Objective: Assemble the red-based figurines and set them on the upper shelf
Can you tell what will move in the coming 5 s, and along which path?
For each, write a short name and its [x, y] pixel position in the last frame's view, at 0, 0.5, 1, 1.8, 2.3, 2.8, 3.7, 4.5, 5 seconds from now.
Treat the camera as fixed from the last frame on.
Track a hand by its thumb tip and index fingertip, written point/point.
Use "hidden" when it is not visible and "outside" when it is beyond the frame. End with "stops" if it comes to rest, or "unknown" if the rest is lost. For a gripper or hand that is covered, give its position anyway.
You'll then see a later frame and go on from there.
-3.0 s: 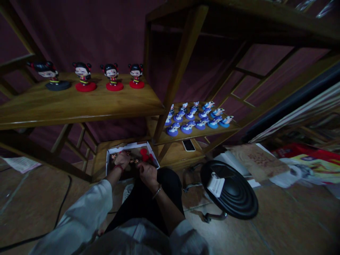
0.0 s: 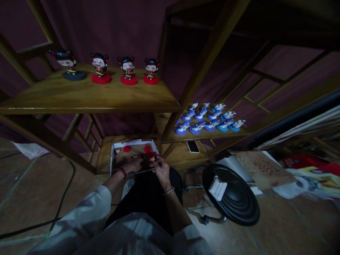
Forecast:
small black-haired figurine: [153, 158] [155, 158] [154, 158] [157, 159] [163, 159] [173, 164] [172, 167] [176, 170] [180, 169]
round red base: [149, 154] hidden hidden [146, 154] [153, 156] [163, 162] [163, 167] [168, 170] [172, 167]
left hand: [145, 162]/[145, 160] [153, 153]/[153, 150] [152, 151]/[152, 150] [144, 155]/[144, 153] [152, 160]/[152, 156] [162, 165]/[162, 156] [164, 167]/[162, 159] [168, 172]/[169, 163] [176, 169]/[175, 160]
right hand: [153, 159]/[155, 156] [156, 158]/[157, 157] [156, 158]/[157, 157] [159, 161]/[160, 158] [165, 163]/[166, 159] [174, 167]/[174, 159] [171, 171]/[171, 162] [173, 174]/[174, 164] [177, 172]/[175, 164]

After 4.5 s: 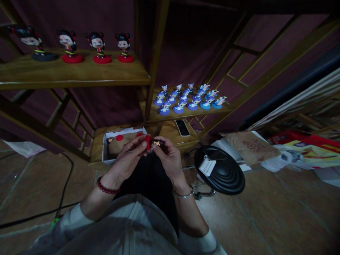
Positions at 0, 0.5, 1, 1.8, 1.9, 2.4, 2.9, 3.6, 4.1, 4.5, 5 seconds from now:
small black-haired figurine: [156, 143] [160, 142] [165, 143] [157, 153] [157, 154] [152, 166] [153, 170] [165, 165] [168, 162] [166, 160] [165, 159]
round red base: [148, 142] [151, 140] [158, 139] [150, 152] [150, 152] [145, 165] [145, 170] [156, 163] [158, 159] [155, 159] [153, 157]
left hand: [147, 143]/[149, 137] [153, 140]/[155, 134] [160, 141]/[160, 136] [152, 148]/[154, 149] [152, 150]/[154, 152] [145, 161]/[148, 167] [147, 166]/[151, 160] [157, 164]/[160, 152] [156, 160]/[161, 149] [153, 161]/[158, 149] [152, 161]/[156, 149]
right hand: [154, 146]/[154, 139] [157, 144]/[156, 138] [162, 145]/[160, 140] [156, 155]/[152, 150] [155, 157]/[152, 152] [152, 168]/[148, 162] [153, 173]/[148, 166] [162, 167]/[161, 158] [164, 165]/[165, 156] [163, 164]/[163, 154] [160, 164]/[162, 154]

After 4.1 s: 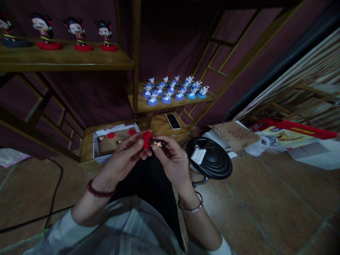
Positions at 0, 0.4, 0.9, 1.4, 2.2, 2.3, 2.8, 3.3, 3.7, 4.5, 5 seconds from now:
small black-haired figurine: [157, 144] [155, 142] [153, 140] [148, 145] [146, 149] [146, 150] [150, 150] [147, 146] [150, 145] [154, 144] [151, 136]
round red base: [147, 140] [144, 141] [142, 139] [137, 143] [135, 147] [135, 148] [140, 147] [140, 143] [143, 143] [147, 143] [145, 133]
left hand: [144, 141]/[150, 132] [142, 143]/[147, 132] [141, 142]/[145, 132] [135, 144]/[140, 135] [134, 149]/[138, 139] [135, 151]/[139, 139] [142, 151]/[145, 140] [142, 147]/[144, 142] [145, 143]/[146, 143] [149, 140]/[149, 142] [147, 134]/[147, 133]
right hand: [153, 147]/[154, 139] [153, 145]/[152, 137] [149, 144]/[151, 136] [144, 149]/[146, 141] [141, 153]/[143, 144] [142, 154]/[143, 145] [143, 151]/[146, 147] [142, 147]/[144, 146] [145, 145]/[146, 145] [150, 142]/[149, 145] [147, 139]/[146, 135]

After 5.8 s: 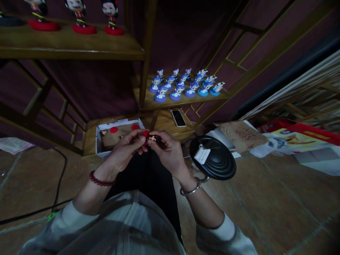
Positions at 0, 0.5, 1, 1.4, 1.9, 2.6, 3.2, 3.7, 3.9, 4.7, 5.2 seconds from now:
small black-haired figurine: [153, 138] [148, 134] [141, 134] [132, 134] [133, 136] [134, 139] [131, 136] [125, 133] [123, 134] [106, 125] [94, 113]
round red base: [146, 135] [140, 136] [133, 137] [126, 139] [129, 144] [128, 144] [126, 142] [118, 139] [116, 141] [105, 136] [93, 125]
left hand: [149, 136]/[149, 132] [141, 133]/[143, 134] [132, 135]/[135, 135] [123, 137]/[128, 136] [128, 143]/[129, 138] [129, 145]/[131, 137] [125, 143]/[130, 134] [118, 141]/[121, 129] [115, 143]/[120, 130] [97, 141]/[103, 126] [81, 132]/[94, 111]
right hand: [150, 141]/[148, 134] [145, 138]/[145, 129] [139, 139]/[138, 130] [131, 139]/[132, 125] [133, 140]/[131, 129] [135, 143]/[130, 131] [132, 139]/[128, 130] [124, 137]/[121, 128] [123, 138]/[118, 125] [106, 142]/[108, 109] [94, 132]/[92, 91]

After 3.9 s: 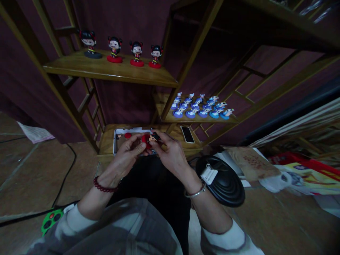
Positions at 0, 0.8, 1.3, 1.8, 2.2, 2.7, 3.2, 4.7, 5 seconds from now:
small black-haired figurine: [152, 138] [150, 129] [150, 119] [132, 96] [107, 46] [89, 37] [88, 44] stops
round red base: [147, 142] [147, 136] [147, 127] [131, 107] [108, 65] [91, 53] [92, 56] [89, 55] [87, 55]
left hand: [148, 143]/[150, 135] [145, 138]/[146, 129] [146, 130]/[147, 119] [128, 110]/[125, 98] [87, 72]/[88, 58] [75, 60]/[81, 51] [83, 60]/[87, 57] [98, 52]/[86, 26] [98, 52]/[81, 23]
right hand: [152, 141]/[149, 130] [148, 141]/[151, 118] [147, 132]/[150, 106] [126, 116]/[131, 79] [101, 68]/[104, 31] [87, 55]/[88, 26] [89, 59]/[86, 30] [122, 62]/[117, 63] [123, 62]/[118, 64]

